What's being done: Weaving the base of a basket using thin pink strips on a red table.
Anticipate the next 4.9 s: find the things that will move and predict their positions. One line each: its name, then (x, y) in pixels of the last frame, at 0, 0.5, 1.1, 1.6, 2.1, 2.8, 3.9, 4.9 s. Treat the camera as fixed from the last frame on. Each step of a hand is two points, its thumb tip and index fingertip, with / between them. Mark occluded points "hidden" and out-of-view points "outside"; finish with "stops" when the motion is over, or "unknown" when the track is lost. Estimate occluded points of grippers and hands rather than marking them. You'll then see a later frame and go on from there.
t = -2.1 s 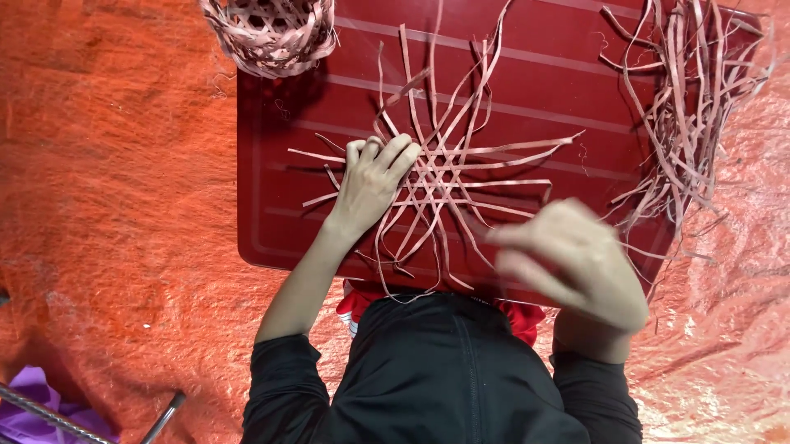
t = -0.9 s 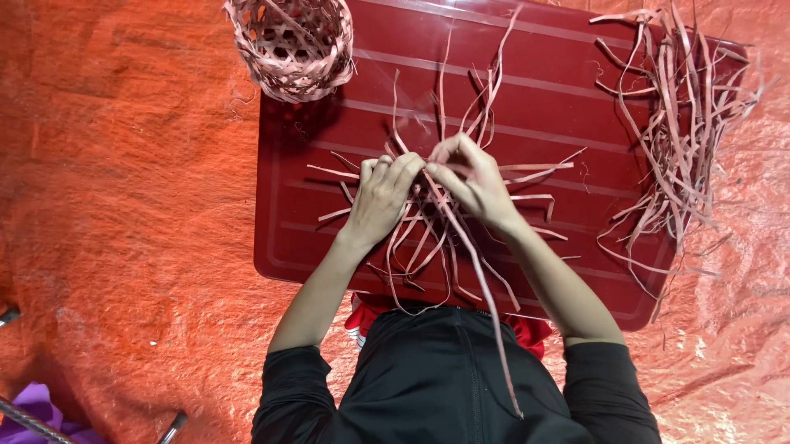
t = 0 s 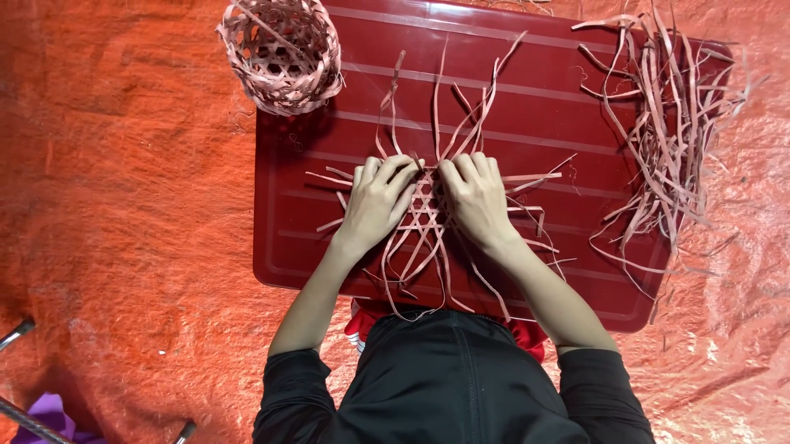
left hand: (413, 188)/(417, 170) (425, 167)/(415, 171) (421, 165)/(413, 177) (400, 179)/(403, 161) (406, 216)/(403, 208) (427, 179)/(420, 179) (425, 171)/(415, 182) (429, 174)/(414, 183)
right hand: (445, 171)/(445, 169) (436, 171)/(448, 177) (438, 180)/(448, 182) (440, 182)/(450, 181) stops

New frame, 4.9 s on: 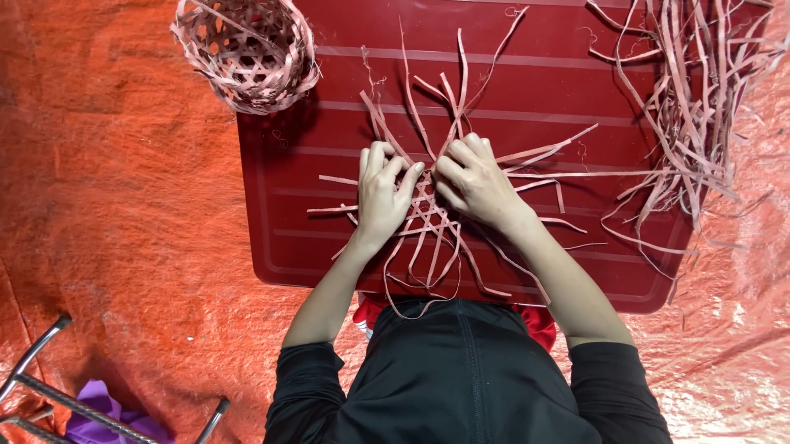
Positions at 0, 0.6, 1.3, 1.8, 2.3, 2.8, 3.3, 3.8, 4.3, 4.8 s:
left hand: (420, 165)/(405, 175) (427, 172)/(427, 151) (429, 178)/(433, 169) (423, 176)/(427, 168) (424, 170)/(424, 162) (424, 171)/(418, 161) (425, 169)/(416, 168) (427, 178)/(418, 167) (424, 172)/(419, 171) (420, 169)/(415, 174)
right hand: (432, 178)/(444, 175) (448, 175)/(456, 175) (474, 181)/(456, 158) (420, 177)/(426, 161) (433, 212)/(417, 198) (440, 168)/(437, 164) (447, 168)/(437, 163) stops

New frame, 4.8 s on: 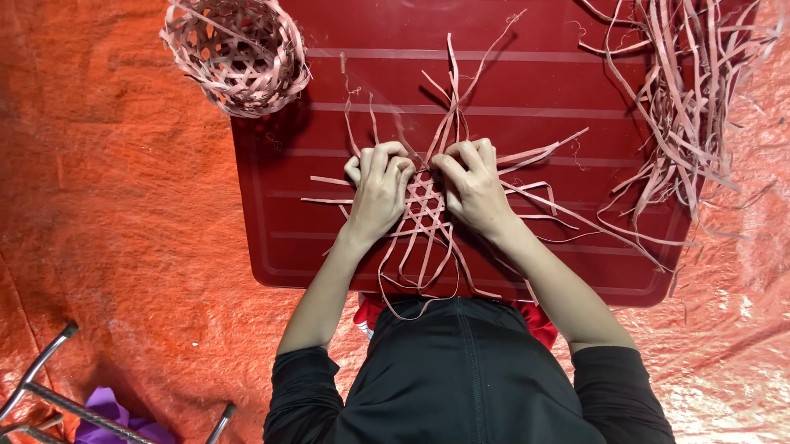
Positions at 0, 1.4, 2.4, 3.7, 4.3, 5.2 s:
woven pink strip basket base: (422, 200) (428, 200) (423, 197) (445, 207) (449, 213) (451, 214)
left hand: (412, 168)/(408, 173) (424, 168)/(429, 161) (392, 167)/(353, 134) (445, 177)/(450, 161) (446, 181)/(455, 176) (443, 188)/(442, 182)
right hand: (443, 168)/(434, 164) (435, 172)/(429, 169) (459, 181)/(458, 162) (469, 192)/(463, 174) (467, 179)/(466, 161) (463, 180)/(461, 175)

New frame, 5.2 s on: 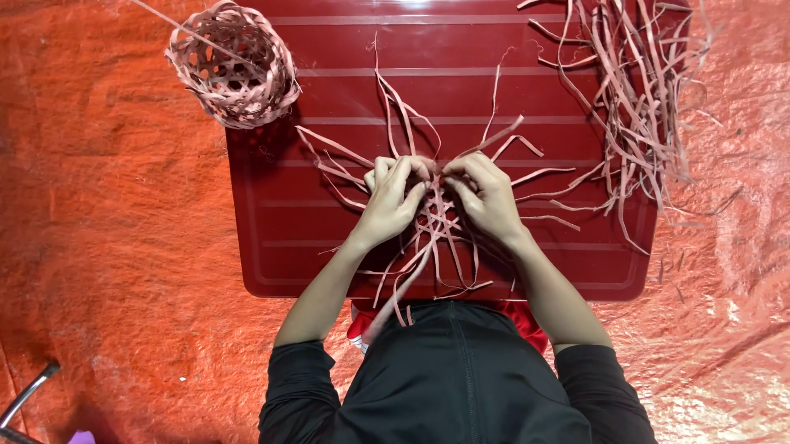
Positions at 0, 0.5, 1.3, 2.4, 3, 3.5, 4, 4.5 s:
left hand: (427, 186)/(426, 180) (429, 185)/(437, 183) (426, 175)/(438, 160) (430, 177)/(431, 169) (425, 178)/(428, 176) (421, 176)/(415, 163) (428, 172)/(432, 167) (427, 172)/(431, 164)
right hand: (444, 177)/(442, 172) (443, 172)/(444, 165) (437, 180)/(439, 172) (441, 172)/(440, 168) (443, 172)/(442, 170) (436, 175)/(441, 169) (452, 163)/(449, 161) (461, 156)/(452, 150)

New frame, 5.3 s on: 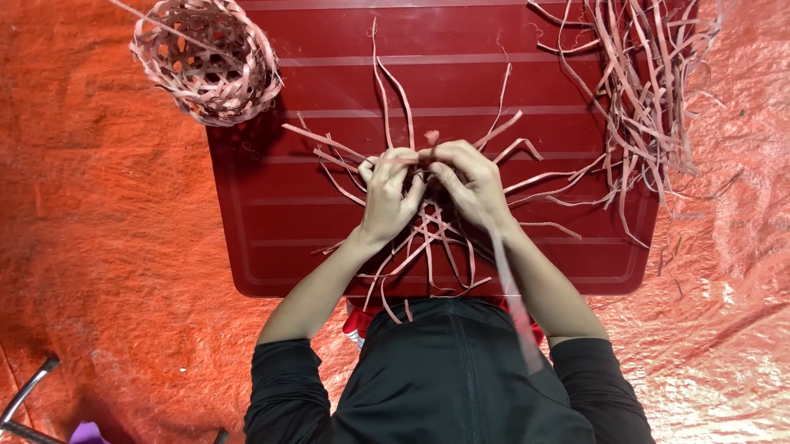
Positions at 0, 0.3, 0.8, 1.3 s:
right hand: (429, 164)/(421, 153) (431, 166)/(422, 154) (432, 184)/(423, 175) (454, 177)/(443, 167)

